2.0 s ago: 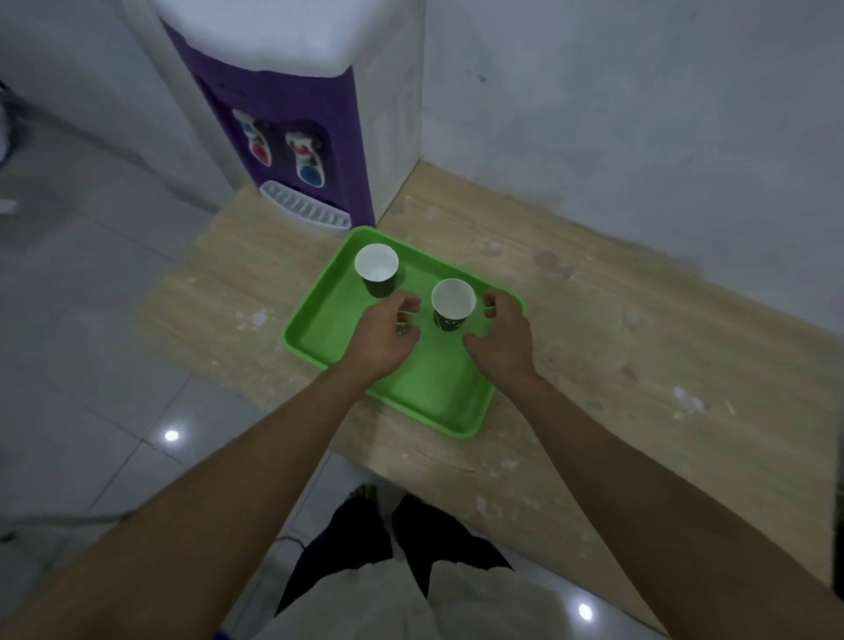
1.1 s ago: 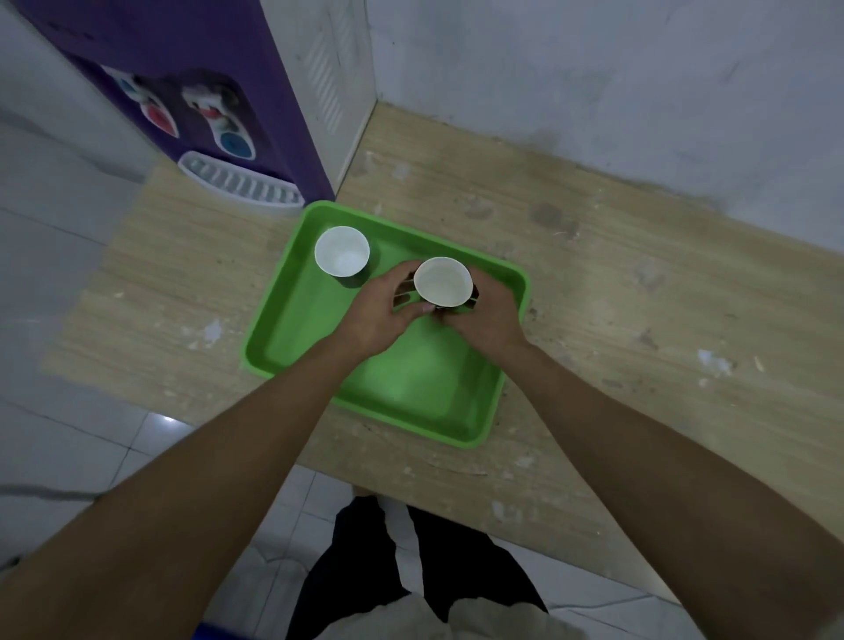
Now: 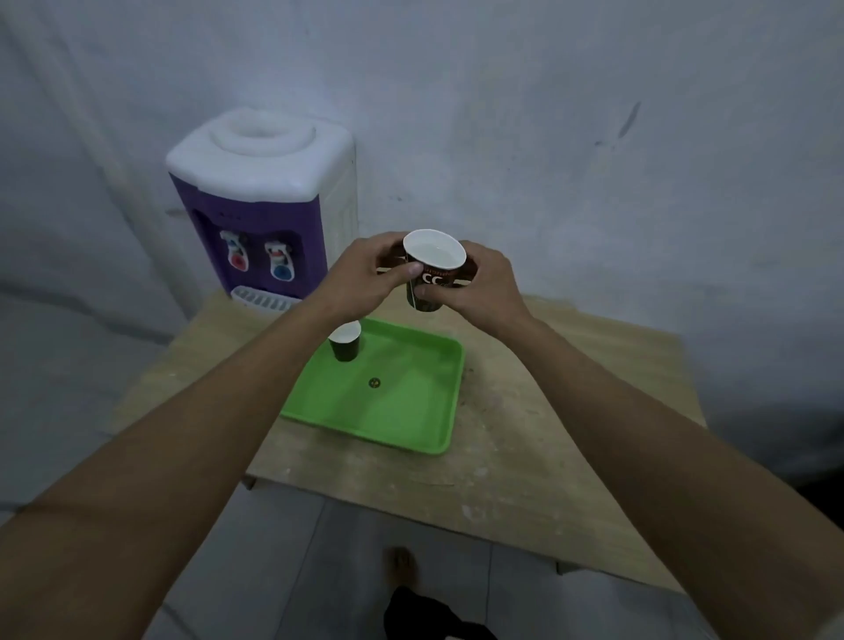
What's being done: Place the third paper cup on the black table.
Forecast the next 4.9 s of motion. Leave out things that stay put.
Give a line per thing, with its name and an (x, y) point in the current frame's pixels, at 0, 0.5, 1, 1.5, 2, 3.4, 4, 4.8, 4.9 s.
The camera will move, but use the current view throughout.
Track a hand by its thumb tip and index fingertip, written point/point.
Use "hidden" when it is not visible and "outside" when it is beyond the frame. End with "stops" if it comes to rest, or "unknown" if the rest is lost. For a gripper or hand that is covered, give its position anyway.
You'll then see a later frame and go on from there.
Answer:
dark paper cup with printed lettering: (431, 268) (510, 196) (646, 184) outside outside outside hidden hidden hidden
left hand: (417, 269)/(423, 241) (477, 171)/(487, 174) (605, 174)/(621, 216) outside outside outside unknown
right hand: (420, 292)/(433, 257) (493, 218)/(514, 191) (635, 206)/(654, 171) outside outside outside unknown

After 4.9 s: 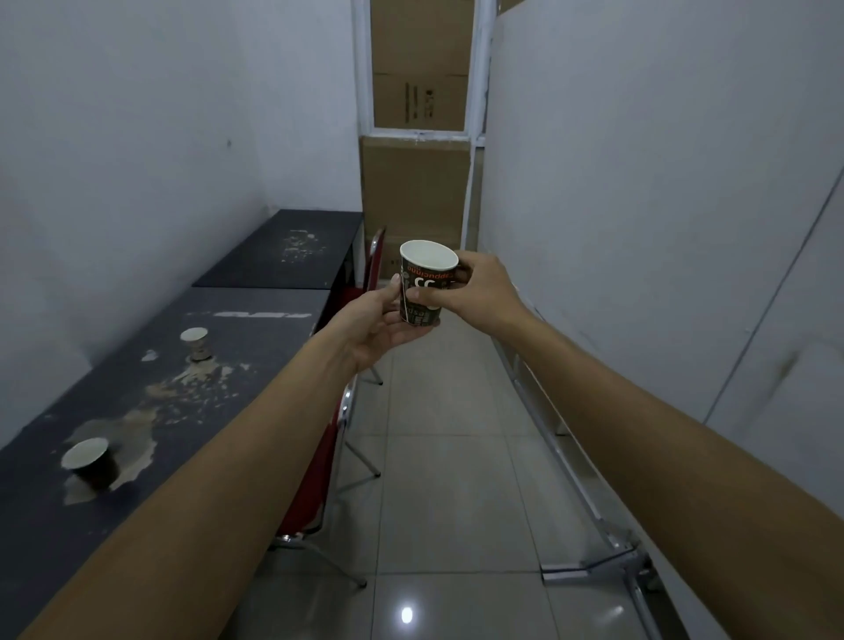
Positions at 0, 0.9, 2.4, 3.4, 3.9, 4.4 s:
dark paper cup with printed lettering: (426, 280) (468, 204) (401, 168) (382, 195) (352, 205) (321, 211)
left hand: (403, 280)/(423, 297) (456, 202)/(465, 216) (397, 166)/(402, 177) (381, 194)/(384, 201) (351, 203)/(355, 209) (319, 210)/(321, 209)
right hand: (411, 294)/(426, 262) (462, 206)/(469, 193) (401, 167)/(401, 161) (387, 196)/(383, 188) (360, 208)/(352, 198) (330, 212)/(321, 203)

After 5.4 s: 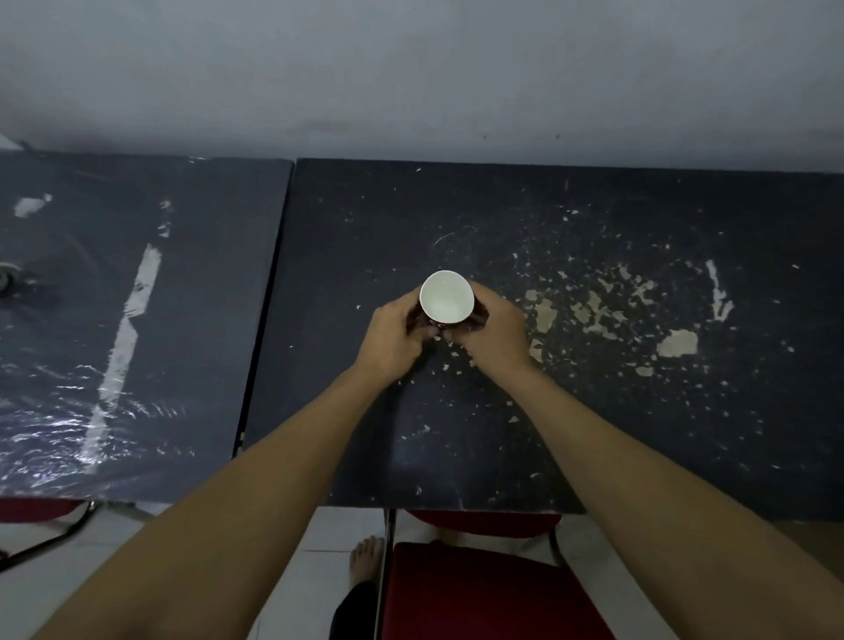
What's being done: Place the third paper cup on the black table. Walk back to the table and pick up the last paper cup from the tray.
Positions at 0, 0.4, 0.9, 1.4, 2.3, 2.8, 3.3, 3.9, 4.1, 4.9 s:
dark paper cup with printed lettering: (446, 301) (444, 281) (443, 281) (442, 280) (442, 280) (442, 280) hidden hidden hidden hidden
left hand: (431, 333)/(436, 288) (432, 312)/(434, 274) (426, 320)/(416, 278) (379, 339)/(372, 322) outside outside outside outside outside outside
right hand: (446, 337)/(453, 285) (447, 316)/(451, 269) (464, 314)/(464, 271) (455, 349)/(459, 329) outside outside outside outside outside outside

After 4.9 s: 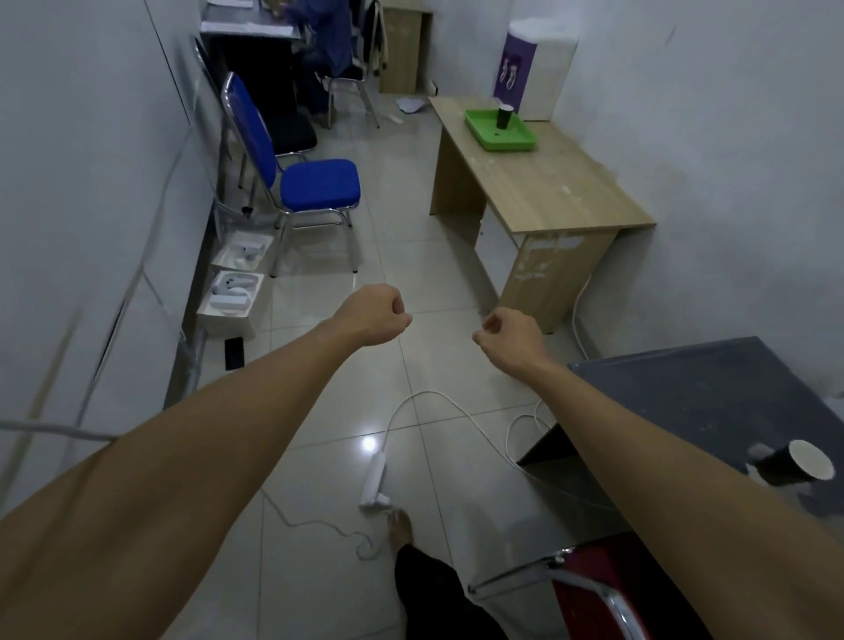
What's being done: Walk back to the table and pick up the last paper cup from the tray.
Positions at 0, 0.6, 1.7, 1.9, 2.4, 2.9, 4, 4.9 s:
left hand: (409, 314)/(398, 313) (458, 245)/(448, 247) (452, 159)/(447, 161) (451, 148)/(445, 151) (448, 131)/(442, 135) (451, 121)/(446, 124) (472, 89)/(472, 92) (500, 101)/(502, 96)
right hand: (477, 333)/(486, 331) (494, 263)/(499, 265) (477, 162)/(480, 164) (470, 151)/(473, 153) (465, 133)/(466, 136) (469, 125)/(470, 127) (486, 97)/(491, 101) (502, 116)/(510, 114)

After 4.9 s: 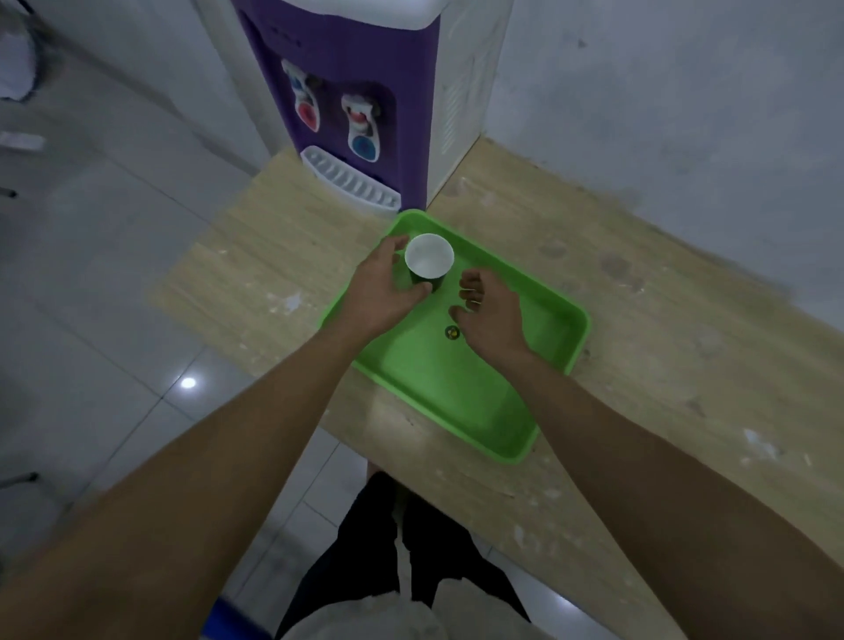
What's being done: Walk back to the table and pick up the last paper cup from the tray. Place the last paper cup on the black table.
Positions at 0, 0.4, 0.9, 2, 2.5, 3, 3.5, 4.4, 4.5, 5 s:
plain dark paper cup: (429, 261) (429, 263) (434, 258) (805, 301) outside hidden hidden hidden hidden hidden
left hand: (428, 289)/(404, 242) (439, 282)/(423, 237) (442, 271)/(432, 232) outside/(843, 273) unknown
right hand: (456, 313)/(466, 281) (435, 295)/(444, 257) (432, 288)/(451, 257) (714, 370)/(796, 312) outside outside outside outside unknown

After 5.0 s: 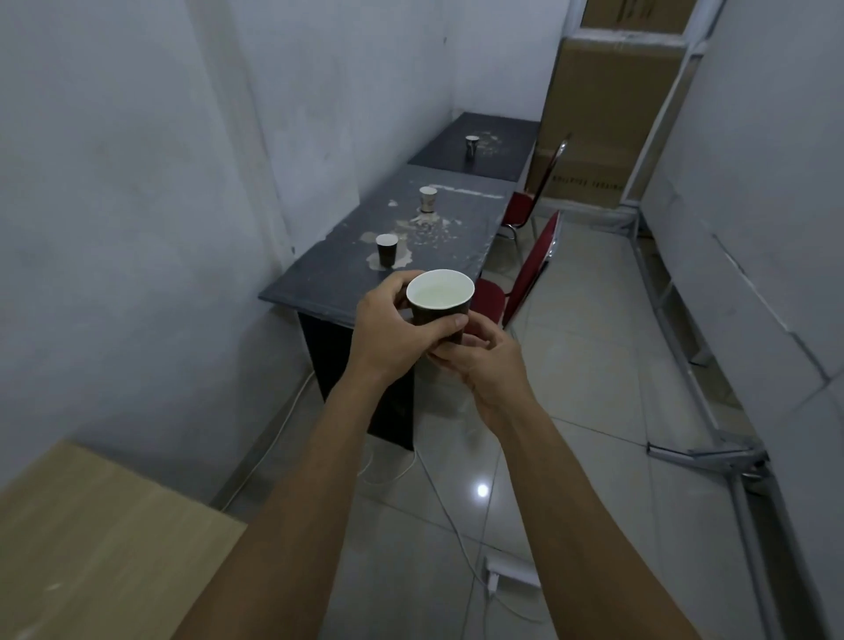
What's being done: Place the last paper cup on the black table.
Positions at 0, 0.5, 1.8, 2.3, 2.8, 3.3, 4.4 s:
plain dark paper cup: (439, 302) (513, 235) (654, 149) (685, 128) (679, 101) (668, 90) (634, 65)
left hand: (464, 317)/(432, 277) (531, 246)/(506, 214) (669, 153)/(654, 133) (701, 130)/(686, 115) (691, 105)/(678, 93) (682, 90)/(669, 79) (644, 66)/(633, 59)
right hand: (432, 351)/(446, 314) (501, 269)/(516, 248) (640, 173)/(651, 163) (674, 147)/(680, 140) (669, 119)/(675, 110) (661, 105)/(662, 101) (630, 79)/(629, 73)

